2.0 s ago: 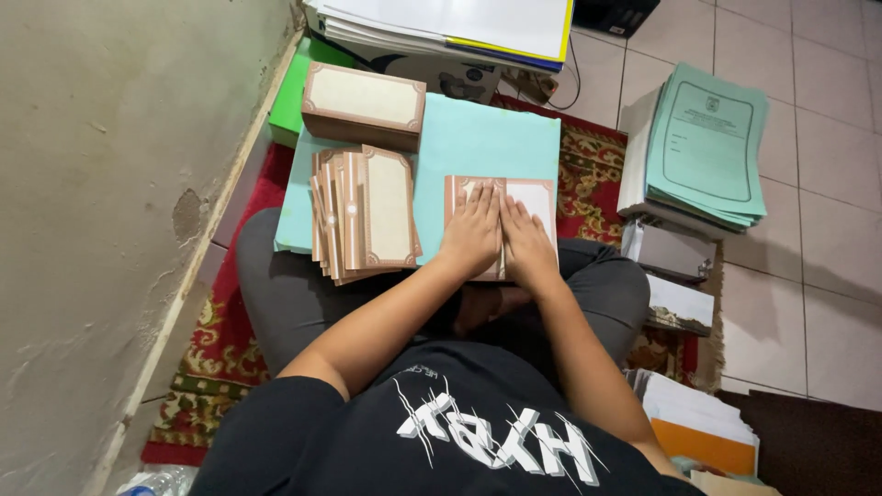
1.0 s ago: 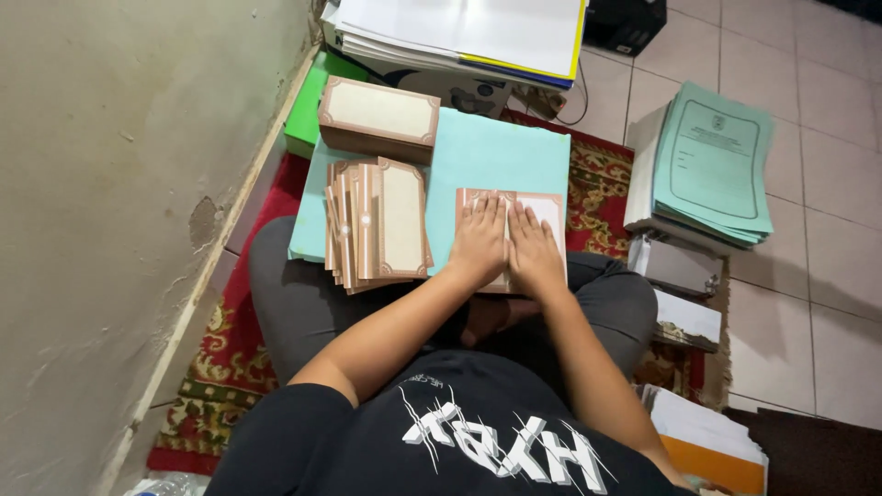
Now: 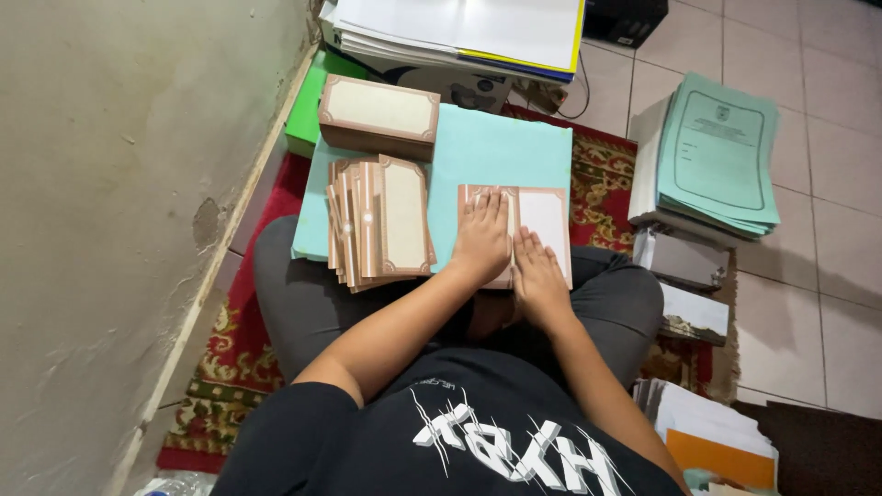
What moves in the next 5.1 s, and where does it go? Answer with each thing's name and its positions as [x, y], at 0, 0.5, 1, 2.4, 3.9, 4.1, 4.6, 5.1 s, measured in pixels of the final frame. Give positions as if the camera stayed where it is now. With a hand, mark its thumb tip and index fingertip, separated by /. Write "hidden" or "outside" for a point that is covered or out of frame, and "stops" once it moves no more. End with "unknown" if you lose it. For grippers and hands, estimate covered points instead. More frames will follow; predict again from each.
brown-bordered folding card: [488, 236] [482, 238] [480, 237] [486, 231] [483, 230] [478, 231] [395, 214] [393, 215]
brown-bordered folding card: [543, 223] [543, 223] [543, 223] [543, 223] [543, 223] [543, 223] [543, 223] [516, 236]
left hand: [505, 234]/[504, 197] [510, 226]/[512, 194] [502, 248]/[498, 209] [516, 229]/[508, 195] [496, 284]/[516, 269] [493, 270]/[523, 246] [451, 282]/[452, 242] [505, 296]/[528, 262]
right hand: [514, 270]/[515, 233] [513, 256]/[515, 221] [509, 235]/[512, 203] [521, 276]/[521, 237] [541, 263]/[551, 231] [544, 264]/[555, 232] [545, 275]/[574, 251] [537, 276]/[566, 258]

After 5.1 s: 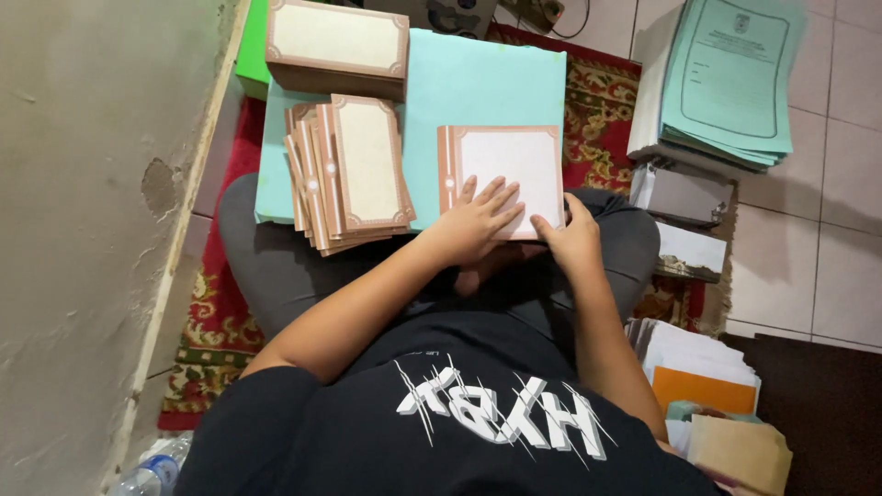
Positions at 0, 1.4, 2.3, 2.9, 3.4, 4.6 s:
brown-bordered folding card: [502, 179] [483, 177] [481, 181] [471, 176] [469, 178] [477, 165]
left hand: [497, 242]/[520, 205] [482, 183]/[465, 131] [492, 174]/[492, 135] [490, 176]/[488, 136] [489, 178]/[488, 136] [506, 141]/[505, 109]
right hand: [531, 219]/[563, 197] [500, 230]/[496, 212] [511, 229]/[504, 190] [506, 196]/[498, 154] [507, 168]/[500, 128] [512, 204]/[513, 163]

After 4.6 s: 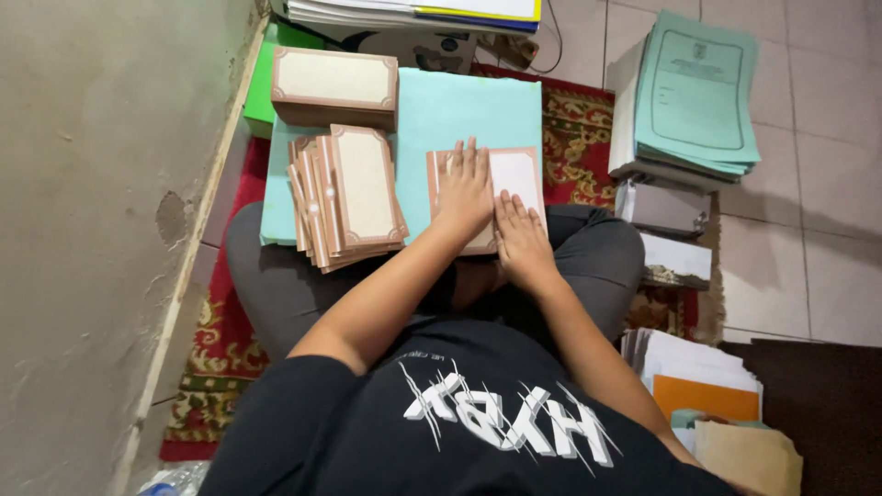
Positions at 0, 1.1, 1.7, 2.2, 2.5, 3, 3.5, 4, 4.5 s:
brown-bordered folding card: [462, 201] [458, 217] [457, 208] [410, 188] [346, 203] stops
brown-bordered folding card: [517, 179] [517, 179] [517, 179] [517, 179] [517, 179] [517, 179] [492, 216] [481, 208] [449, 211]
left hand: [489, 177]/[486, 149] [479, 196]/[475, 162] [470, 278]/[494, 227] [436, 231]/[455, 210] [394, 260]/[392, 224] [481, 279]/[495, 224] [490, 272]/[501, 232] [492, 258]/[498, 219] [447, 216]/[456, 185]
right hand: [498, 236]/[496, 198] [486, 192]/[482, 156] [512, 217]/[514, 185] [511, 219]/[516, 189] [511, 221]/[517, 190] [525, 235]/[552, 206] [537, 241]/[547, 218] [506, 241]/[519, 208] [490, 252]/[484, 231]

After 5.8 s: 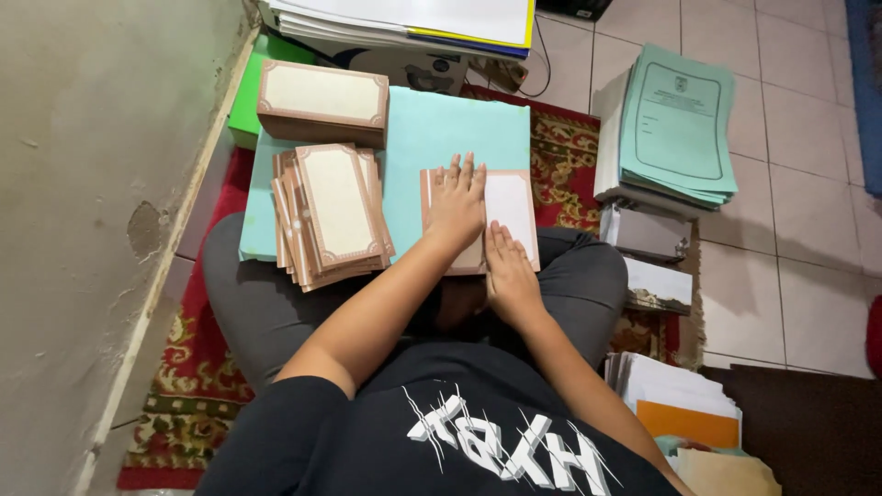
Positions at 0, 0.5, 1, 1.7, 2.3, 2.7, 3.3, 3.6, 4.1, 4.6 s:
brown-bordered folding card: [455, 220] [456, 224] [456, 227] [454, 227] [455, 224] [458, 222] [443, 221] [345, 215] stops
brown-bordered folding card: [510, 207] [510, 207] [510, 207] [510, 207] [510, 207] [510, 207] [510, 207] [510, 207] [495, 219] [494, 219]
left hand: [479, 199]/[483, 168] [478, 202]/[480, 170] [477, 207]/[476, 170] [478, 205]/[478, 171] [484, 232]/[489, 199] [483, 269]/[498, 243] [462, 279]/[481, 255] [382, 281]/[394, 241] [498, 289]/[506, 227] [489, 253]/[490, 220]
right hand: [492, 270]/[486, 227] [495, 260]/[484, 215] [490, 220]/[478, 178] [488, 216]/[483, 174] [495, 268]/[487, 226] [499, 210]/[486, 180] [500, 207]/[491, 181] [516, 210]/[514, 191] [526, 246]/[543, 234] [518, 251]/[538, 219]

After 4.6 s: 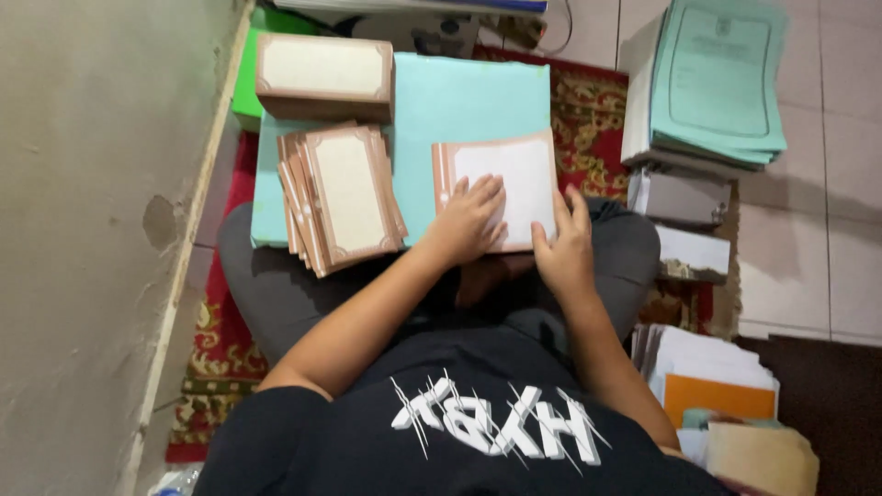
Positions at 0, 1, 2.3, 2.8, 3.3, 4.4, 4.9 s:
brown-bordered folding card: [499, 193] [481, 189] [470, 198] [473, 196] [467, 199] [469, 190] [408, 189]
left hand: [503, 226]/[505, 190] [487, 203]/[474, 144] [493, 188]/[495, 149] [495, 173]/[498, 139] [495, 184]/[496, 147] [489, 252]/[500, 226] [422, 253]/[428, 227]
right hand: [533, 224]/[555, 188] [507, 234]/[499, 211] [507, 195]/[500, 155] [514, 246]/[508, 204] [501, 194]/[500, 154] [515, 193]/[523, 159] [541, 196]/[572, 155]

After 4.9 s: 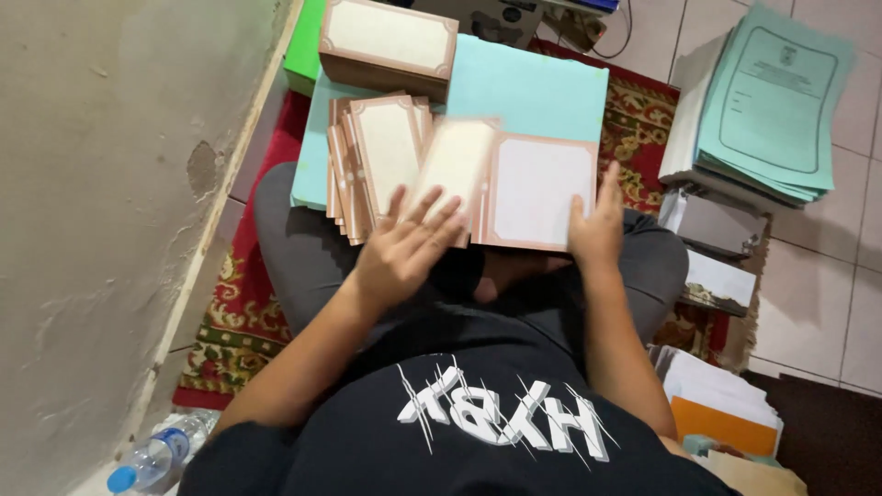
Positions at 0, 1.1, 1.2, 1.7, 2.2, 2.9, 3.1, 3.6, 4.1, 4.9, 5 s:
brown-bordered folding card: [453, 172] [387, 161] stops
brown-bordered folding card: [535, 192] [544, 190] [544, 190] [541, 192] [509, 187] [511, 184] [513, 185] [518, 191] [518, 189] [513, 184] [512, 183]
left hand: [456, 239]/[467, 214] [542, 218]/[547, 177] [540, 216]/[545, 178] [531, 183]/[530, 147] [530, 173]/[538, 152] [523, 179]/[532, 149] [526, 178]/[535, 149] [530, 178]/[547, 150] [538, 176]/[554, 147] [524, 195]/[542, 162] [519, 202]/[541, 168]
right hand: [576, 200]/[615, 163] [572, 225]/[602, 196] [583, 218]/[600, 192] [558, 220]/[551, 200] [528, 229]/[529, 202] [538, 235]/[534, 193] [542, 216]/[537, 175] [545, 253]/[542, 210] [546, 247]/[544, 202] [542, 230]/[542, 185] [544, 209]/[543, 165]

